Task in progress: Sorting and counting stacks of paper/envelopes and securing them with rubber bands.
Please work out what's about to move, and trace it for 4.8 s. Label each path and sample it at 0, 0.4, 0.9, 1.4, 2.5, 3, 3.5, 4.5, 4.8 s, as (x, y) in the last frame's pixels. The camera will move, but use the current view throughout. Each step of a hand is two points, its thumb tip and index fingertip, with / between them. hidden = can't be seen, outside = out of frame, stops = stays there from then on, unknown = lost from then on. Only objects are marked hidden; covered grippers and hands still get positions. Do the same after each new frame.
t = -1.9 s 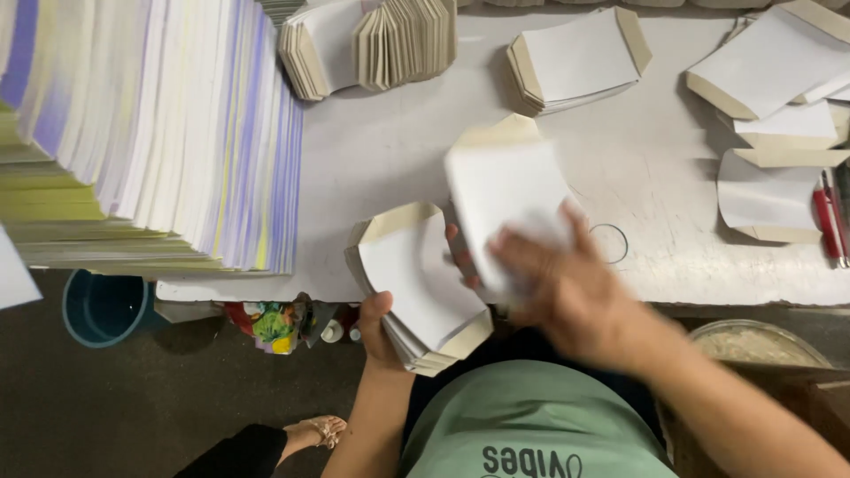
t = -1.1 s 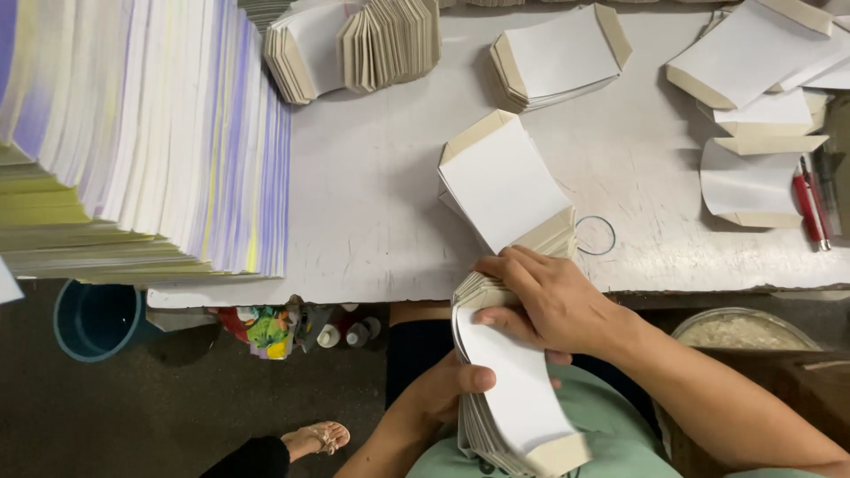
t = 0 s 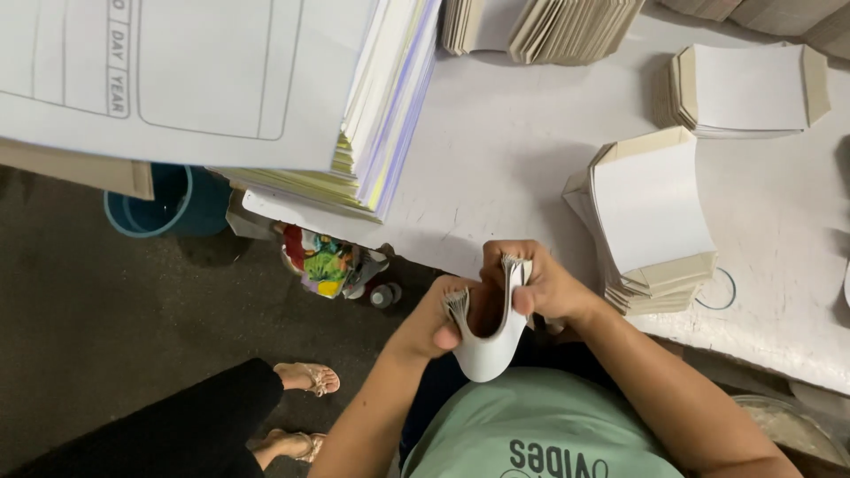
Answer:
stack of white envelopes with tan flaps: (487, 340) (480, 271) (477, 256) (473, 312) (466, 196) (477, 176) stops
stack of white envelopes with tan flaps: hidden hidden hidden hidden hidden (668, 203) (580, 361) (519, 252) (556, 256)
left hand: (444, 339)/(479, 318) (439, 289)/(432, 262) (463, 277)/(432, 256) (429, 307)/(425, 277) (474, 263)/(460, 234) (548, 266)/(571, 233) (588, 352)/(607, 345) (511, 251)/(536, 202) (548, 289)/(589, 281)
right hand: (532, 305)/(514, 284) (516, 298)/(531, 248) (492, 277)/(513, 243) (502, 339)/(517, 306) (489, 180)/(474, 107) (637, 309)/(653, 287) (575, 290)/(590, 247) (629, 305)/(661, 292) (550, 413)/(604, 357)

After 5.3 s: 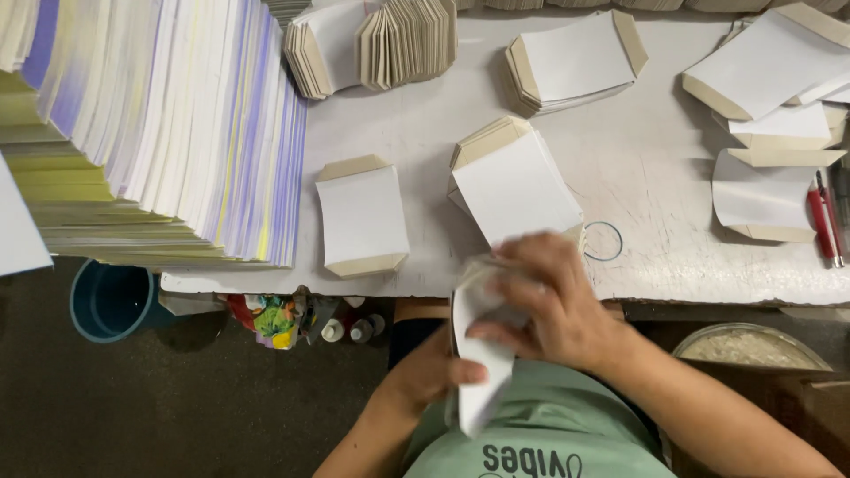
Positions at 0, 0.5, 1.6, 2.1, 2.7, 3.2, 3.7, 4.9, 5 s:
stack of white envelopes with tan flaps: (483, 343) (423, 303) (427, 310) (456, 283) (511, 350) (424, 297) (426, 297) (438, 298) (435, 297)
left hand: (480, 370)/(517, 309) (426, 341)/(432, 242) (436, 339)/(446, 249) (431, 314)/(485, 228) (496, 397)/(545, 326) (449, 356)/(458, 251) (417, 330)/(446, 246) (409, 310)/(463, 240) (389, 308)/(455, 241)
right hand: (469, 354)/(488, 304) (547, 271)/(531, 237) (564, 291)/(555, 265) (490, 379)/(504, 356) (522, 313)/(538, 237) (473, 386)/(473, 337) (538, 317)/(552, 299) (531, 325)/(528, 286) (551, 295)/(545, 263)

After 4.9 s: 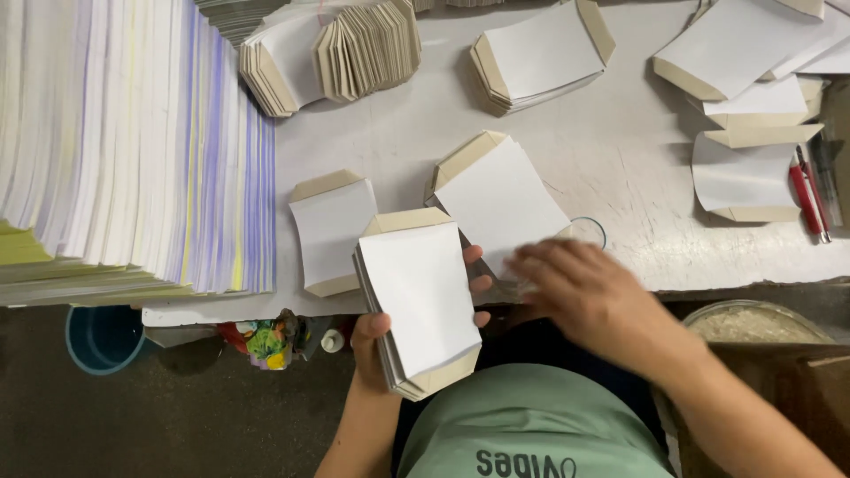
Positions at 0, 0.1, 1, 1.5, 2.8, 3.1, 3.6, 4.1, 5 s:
stack of white envelopes with tan flaps: (418, 300) (416, 299) (419, 318) (462, 312) (479, 343) (436, 291) (430, 299) (465, 327) (458, 307)
left hand: (386, 318)/(441, 236) (366, 318)/(433, 237) (431, 363)/(447, 257) (468, 353)/(503, 291) (489, 384)/(514, 308) (449, 338)/(453, 227) (425, 321)/(444, 234) (474, 361)/(495, 290) (467, 344)/(481, 254)
right hand: (518, 317)/(512, 277) (538, 283)/(529, 251) (533, 283)/(524, 238) (493, 376)/(507, 318) (514, 269)/(523, 249) (504, 437)/(486, 380) (502, 368)/(535, 352) (493, 302)/(535, 255) (485, 389)/(503, 335)

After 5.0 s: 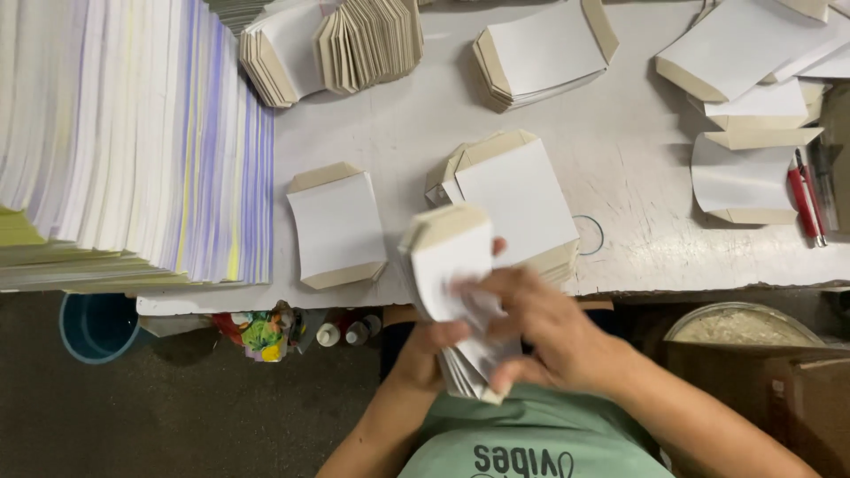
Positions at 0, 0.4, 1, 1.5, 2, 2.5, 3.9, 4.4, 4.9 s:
stack of white envelopes with tan flaps: (458, 297) (461, 323) (488, 354) (495, 348) (439, 295) (426, 283) (448, 285) (485, 331) (403, 294)
left hand: (467, 334)/(483, 246) (476, 372)/(501, 294) (490, 367)/(525, 332) (502, 363)/(529, 316) (460, 340)/(461, 240) (428, 307)/(456, 251) (454, 321)/(464, 231) (475, 346)/(511, 294) (422, 334)/(432, 228)
right hand: (483, 380)/(502, 327) (516, 261)/(525, 227) (489, 293)/(473, 254) (497, 277)/(495, 247) (496, 414)/(482, 363) (496, 330)/(524, 318) (485, 392)/(507, 360) (486, 300)/(511, 248) (515, 277)/(517, 229)

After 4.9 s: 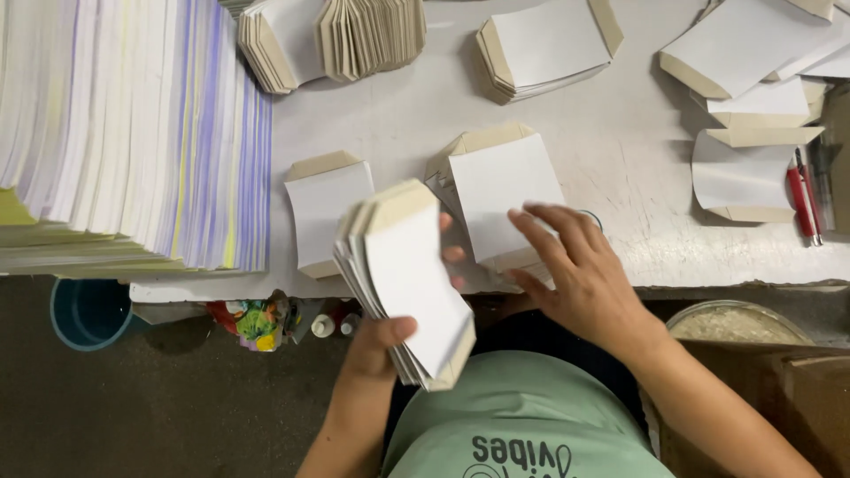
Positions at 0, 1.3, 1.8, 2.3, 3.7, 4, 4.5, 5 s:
stack of white envelopes with tan flaps: (405, 283) (439, 289) (429, 272) (482, 312) (435, 288) (447, 284) (448, 302) (517, 338)
left hand: (425, 322)/(435, 220) (454, 340)/(461, 229) (439, 290)/(439, 226) (479, 347)/(509, 272) (436, 314)/(460, 269) (427, 322)/(475, 232) (444, 348)/(488, 257) (494, 360)/(552, 325)
right hand: (516, 271)/(520, 222) (515, 341)/(513, 290) (536, 293)/(527, 260) (501, 360)/(526, 308) (515, 324)/(540, 313) (472, 397)/(478, 348) (468, 381)/(471, 246) (535, 333)/(557, 240)

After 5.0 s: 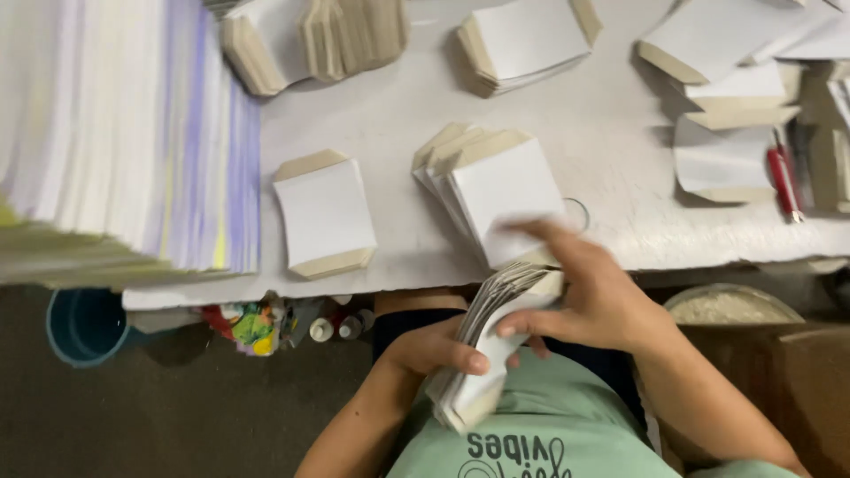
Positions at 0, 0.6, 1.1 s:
stack of white envelopes with tan flaps: (494, 337) (650, 359) (672, 227)
left hand: (472, 359)/(530, 322) (629, 360)/(621, 324) (628, 252)/(626, 137)
right hand: (510, 330)/(526, 239) (738, 343)/(685, 310) (657, 260)/(763, 211)

